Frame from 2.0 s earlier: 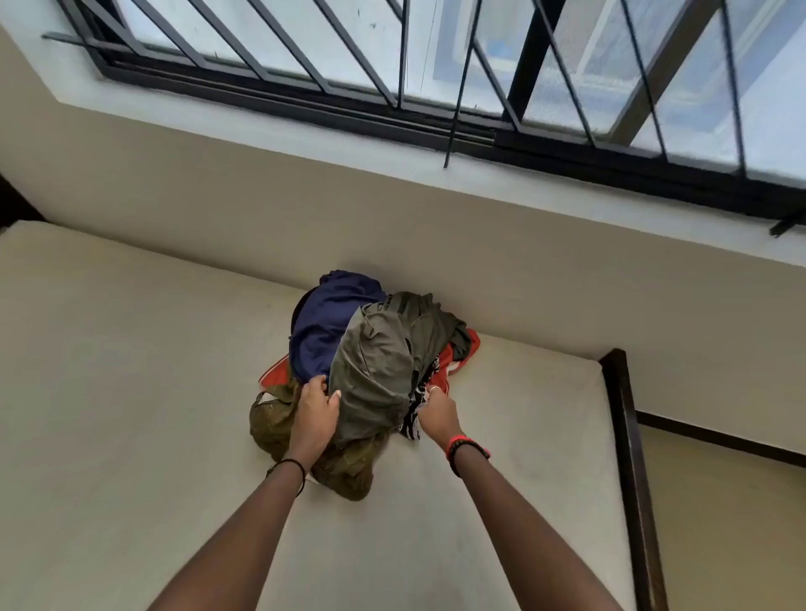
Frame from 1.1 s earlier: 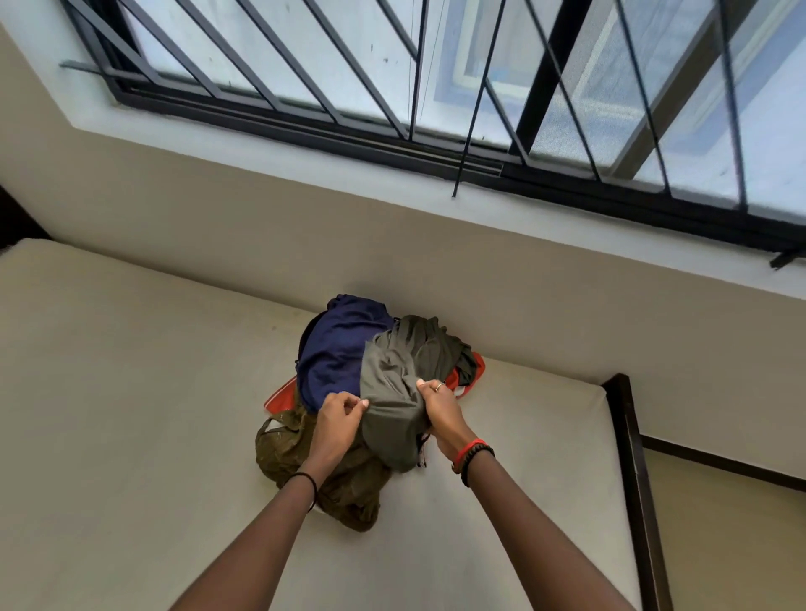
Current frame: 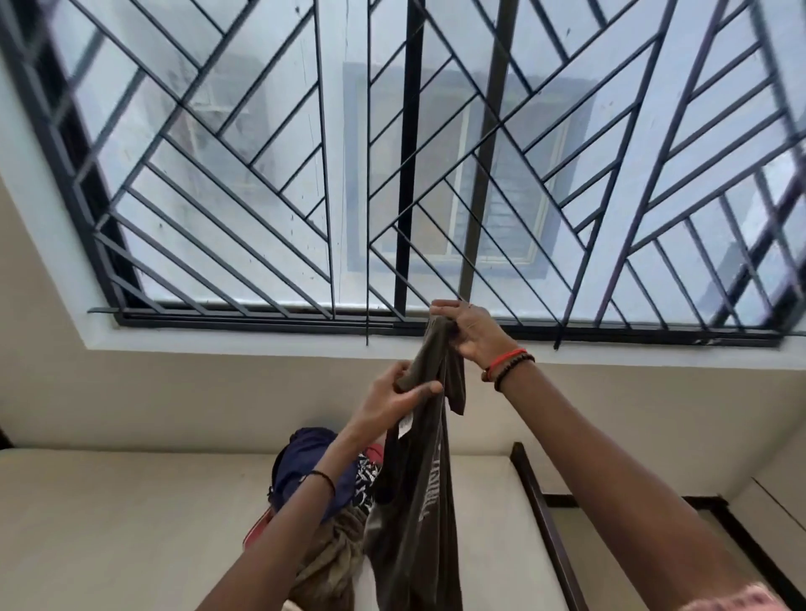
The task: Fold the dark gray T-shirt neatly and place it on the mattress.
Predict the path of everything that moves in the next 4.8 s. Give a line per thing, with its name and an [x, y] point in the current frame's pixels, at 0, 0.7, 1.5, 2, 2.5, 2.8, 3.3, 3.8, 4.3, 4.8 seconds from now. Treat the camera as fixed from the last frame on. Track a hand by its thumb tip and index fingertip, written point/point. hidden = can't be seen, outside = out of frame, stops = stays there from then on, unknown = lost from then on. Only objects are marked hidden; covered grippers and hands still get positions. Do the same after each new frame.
dark gray T-shirt: [419, 479] [445, 473] [503, 457] [528, 442] [518, 454] [538, 465] [557, 476] [531, 466] [513, 464] [525, 468]
left hand: [435, 382]/[426, 378] [475, 333]/[484, 343] [463, 427]/[464, 392] [433, 374]/[448, 366] [453, 344]/[463, 353] [481, 375]/[483, 379] [503, 403]/[475, 407] [470, 319]/[466, 297] [454, 297]/[465, 297] [451, 281]/[455, 287]
right hand: [429, 315]/[431, 308] [516, 346]/[511, 355] [521, 283]/[519, 294] [598, 280]/[593, 288] [615, 303]/[615, 306] [624, 296]/[625, 297] [645, 299]/[645, 302] [647, 324]/[650, 314] [621, 341]/[640, 328] [617, 324]/[623, 318]

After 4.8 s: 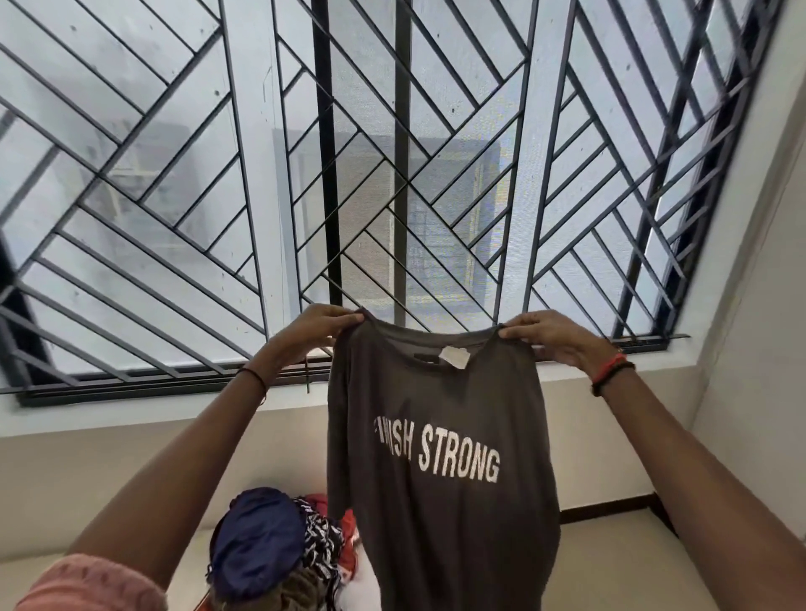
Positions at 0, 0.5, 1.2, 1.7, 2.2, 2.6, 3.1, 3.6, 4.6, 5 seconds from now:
dark gray T-shirt: [443, 479] [425, 476] [418, 469] [405, 464] [394, 423] [388, 424] [386, 434] [381, 432] [375, 463] [365, 442]
left hand: [362, 319]/[367, 323] [417, 347]/[414, 350] [409, 348]/[411, 340] [410, 329]/[411, 335] [391, 298]/[395, 304] [392, 302]/[398, 308] [379, 301]/[383, 307] [356, 302]/[360, 308] [340, 314]/[346, 318] [358, 303]/[363, 308]
right hand: [499, 340]/[502, 335] [429, 345]/[437, 348] [413, 348]/[412, 343] [425, 372]/[423, 358] [452, 389]/[434, 355] [426, 391]/[411, 377] [408, 442]/[401, 437] [434, 448]/[438, 453] [457, 458]/[462, 465] [407, 489]/[412, 480]

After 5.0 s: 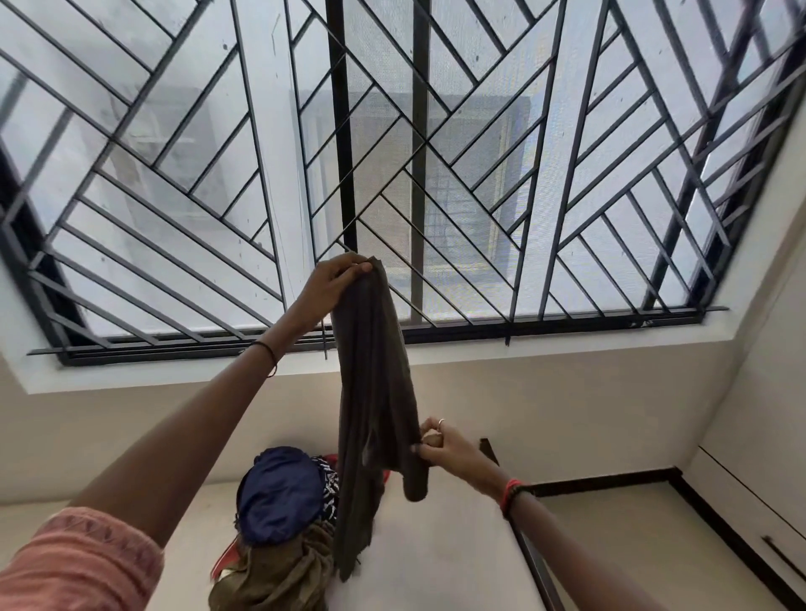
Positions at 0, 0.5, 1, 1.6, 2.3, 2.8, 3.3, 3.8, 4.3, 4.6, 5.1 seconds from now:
dark gray T-shirt: [374, 409] [373, 421] [361, 417] [351, 426] [385, 407] [347, 420] [343, 445] [363, 435] [369, 444] [371, 446] [363, 412]
left hand: [367, 269]/[373, 273] [342, 264]/[347, 277] [344, 253]/[355, 263] [291, 274]/[299, 286] [311, 284]/[319, 295] [345, 264]/[357, 270] [347, 300]/[351, 312] [310, 294]/[322, 299] [323, 292]/[333, 304] [321, 291]/[332, 301] [333, 269]/[344, 276]
right hand: [417, 456]/[422, 447] [393, 458]/[394, 453] [396, 435]/[389, 434] [433, 408]/[433, 392] [473, 381]/[485, 375] [422, 411]/[417, 430] [386, 431]/[387, 423] [434, 414]/[431, 417] [425, 441]/[424, 449] [445, 414]/[450, 417] [439, 439]/[443, 427]

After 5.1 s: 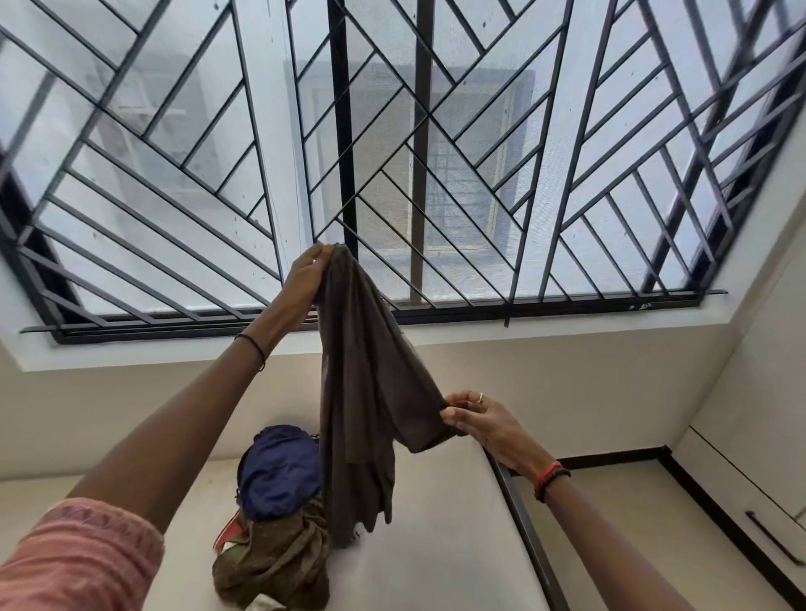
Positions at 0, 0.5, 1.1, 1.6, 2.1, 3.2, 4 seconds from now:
dark gray T-shirt: [365, 391] [373, 377] [388, 394] [383, 365] [362, 408] [428, 424] [447, 492]
left hand: [335, 245]/[346, 253] [351, 226]/[360, 237] [371, 222]/[378, 233] [375, 215]/[385, 225] [318, 248]/[323, 259] [378, 337]/[393, 336] [402, 532]/[417, 531]
right hand: [442, 417]/[445, 406] [442, 414]/[431, 394] [406, 414]/[421, 429] [404, 411]/[417, 396] [447, 422]/[458, 414] [515, 370]/[501, 363] [531, 518]/[528, 511]

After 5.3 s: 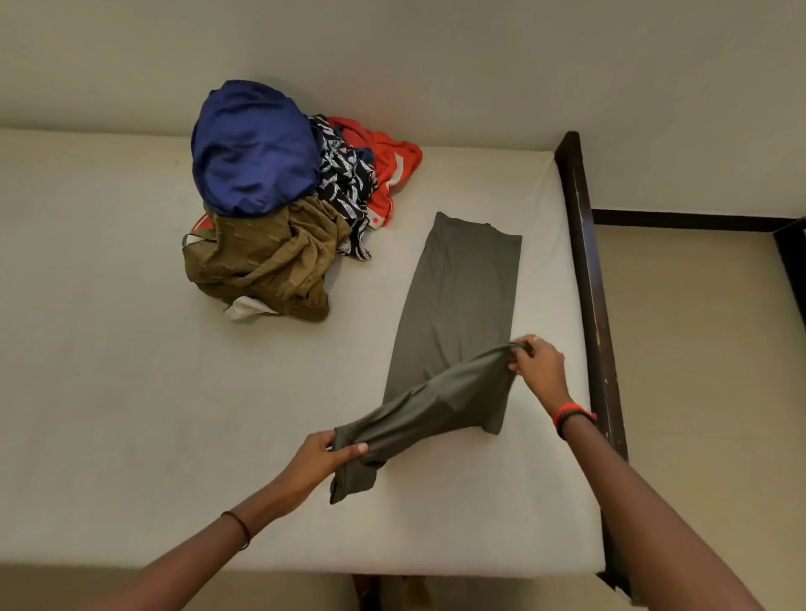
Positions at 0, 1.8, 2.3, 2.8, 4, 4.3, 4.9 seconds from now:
dark gray T-shirt: [447, 353] [450, 372] [441, 391] [442, 372] [434, 407] [436, 418] [441, 387]
left hand: [366, 448]/[367, 442] [402, 422]/[439, 418] [416, 467]/[415, 454] [413, 397]/[409, 390] [372, 476]/[415, 440] [385, 453]/[403, 457] [403, 338]/[410, 336]
right hand: [517, 351]/[513, 345] [430, 487]/[419, 465] [478, 397]/[473, 385] [467, 297]/[475, 289] [473, 512]/[442, 458] [479, 475]/[460, 441] [495, 354]/[485, 350]

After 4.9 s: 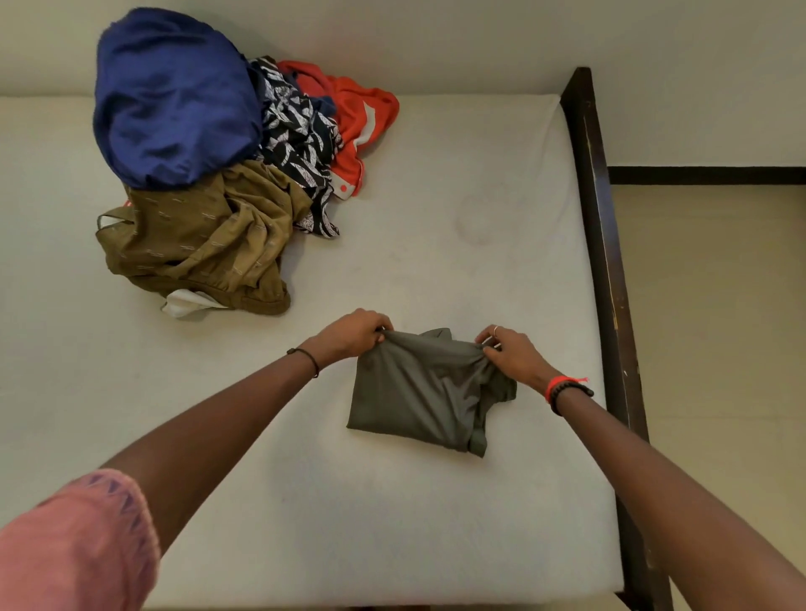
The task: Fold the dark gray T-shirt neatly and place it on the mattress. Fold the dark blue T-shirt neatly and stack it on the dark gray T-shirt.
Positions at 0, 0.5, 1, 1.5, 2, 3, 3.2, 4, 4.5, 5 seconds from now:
dark gray T-shirt: [426, 391] [420, 391] [420, 394] [451, 372] [521, 250] stops
dark blue T-shirt: [178, 101] [178, 101] [178, 101] [178, 101] [178, 101] [178, 101] [178, 101] [157, 91] outside outside
left hand: [379, 333]/[389, 329] [385, 405]/[395, 452] [419, 396]/[407, 390] [433, 353]/[436, 350] [500, 218]/[488, 208] [405, 266]/[412, 261] [314, 240]/[325, 236] [135, 151]/[142, 154] outside unknown
right hand: [491, 348]/[479, 343] [416, 375]/[431, 329] [420, 383]/[443, 365] [476, 352]/[460, 356] [556, 265]/[557, 234] [511, 293]/[517, 281] [444, 258]/[444, 252] [197, 138]/[207, 132] outside unknown

